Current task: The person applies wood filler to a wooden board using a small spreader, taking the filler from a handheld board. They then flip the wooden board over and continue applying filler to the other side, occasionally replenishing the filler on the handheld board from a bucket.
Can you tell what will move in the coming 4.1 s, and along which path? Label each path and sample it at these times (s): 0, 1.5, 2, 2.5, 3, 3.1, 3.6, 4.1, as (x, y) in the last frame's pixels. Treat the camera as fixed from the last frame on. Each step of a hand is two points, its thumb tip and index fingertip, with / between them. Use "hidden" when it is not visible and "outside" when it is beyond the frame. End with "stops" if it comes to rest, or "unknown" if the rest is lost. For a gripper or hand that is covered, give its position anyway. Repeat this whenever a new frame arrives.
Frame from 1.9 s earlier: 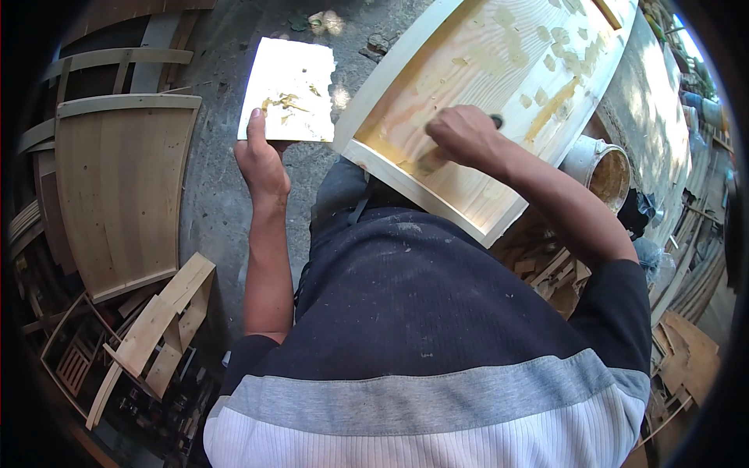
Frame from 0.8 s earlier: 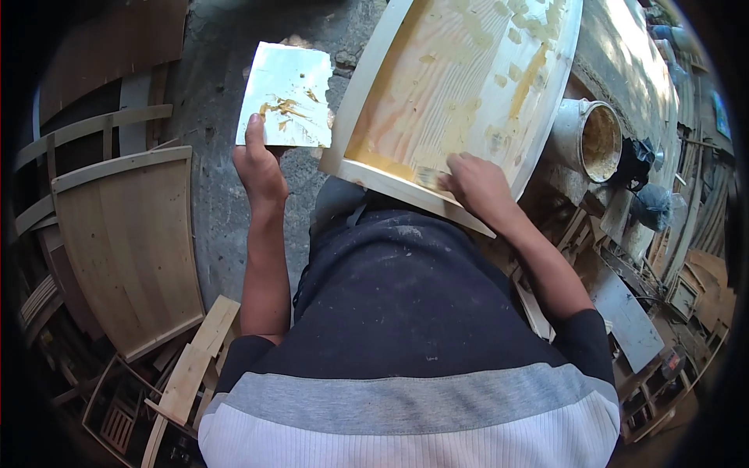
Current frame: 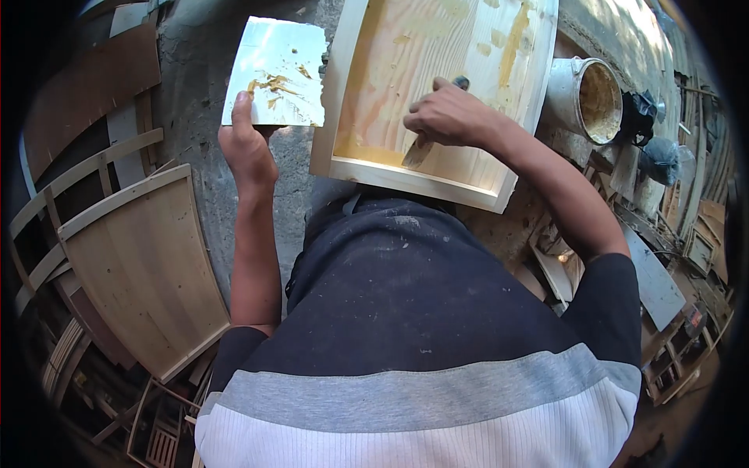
putty knife with dark handle: (434, 123) (460, 173) (457, 146) (461, 158) (487, 186) (485, 185) (445, 189) (480, 182)
right hand: (420, 136)/(431, 128) (439, 171)/(455, 160) (438, 159)/(445, 154) (433, 160)/(444, 148) (460, 180)/(478, 172) (458, 184)/(473, 172) (420, 186)/(437, 176) (451, 179)/(478, 179)

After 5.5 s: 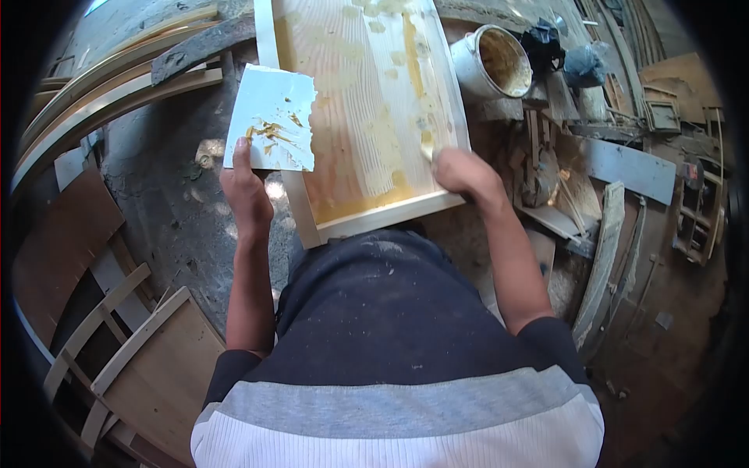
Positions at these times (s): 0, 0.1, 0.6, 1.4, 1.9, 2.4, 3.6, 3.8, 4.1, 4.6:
small square filler palette board: (272, 119) (271, 122) (272, 113) (292, 117) (319, 135) (354, 156) (433, 91) (440, 89) (434, 82) (491, 55)
putty knife with dark handle: (440, 164) (437, 156) (432, 162) (394, 152) (531, 86) (488, 62) (505, 58) (501, 62) (520, 57) (536, 80)
left hand: (241, 142)/(254, 133) (241, 140)/(259, 133) (243, 130)/(260, 126) (272, 138)/(281, 126) (309, 162)/(308, 147) (360, 191)/(344, 177) (433, 111)/(419, 107) (441, 112)/(428, 107) (434, 104)/(424, 97) (479, 60)/(478, 59)
right hand: (440, 168)/(441, 170) (433, 158)/(434, 159) (431, 168)/(434, 163) (393, 168)/(384, 162) (536, 92)/(530, 79) (484, 66)/(484, 69) (499, 57)/(500, 63) (493, 67)/(496, 71) (524, 58)/(520, 58) (538, 93)/(539, 70)

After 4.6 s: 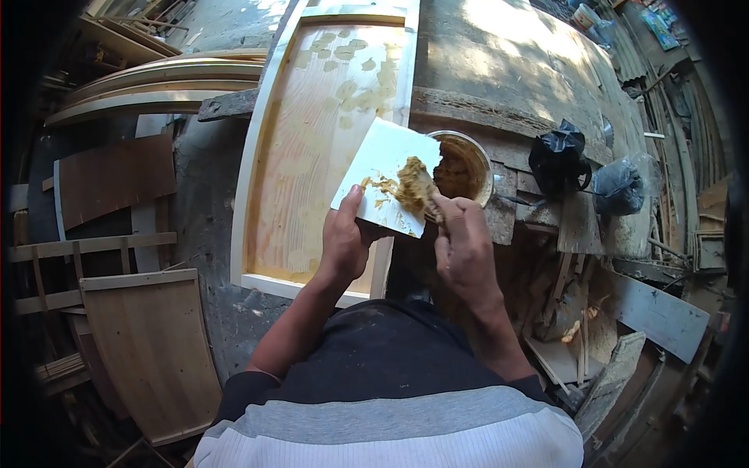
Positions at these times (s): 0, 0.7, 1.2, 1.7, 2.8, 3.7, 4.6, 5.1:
small square filler palette board: (389, 177) (407, 159) (358, 132) (309, 172) (418, 162) (375, 136) (226, 422) outside
putty knife with dark handle: (439, 214) (453, 216) (466, 165) (457, 191) (459, 185) (460, 194) (427, 333) hidden
left hand: (354, 186)/(377, 181) (364, 158)/(388, 152) (317, 142)/(340, 134) (278, 190)/(298, 181) (382, 169)/(402, 162) (327, 154)/(356, 140) (246, 443)/(242, 422) outside
right hand: (442, 231)/(443, 200) (454, 241)/(450, 211) (458, 167)/(463, 172) (453, 193)/(457, 197) (457, 210)/(454, 175) (466, 220)/(461, 182) (291, 323)/(292, 320) (326, 359)/(327, 355)

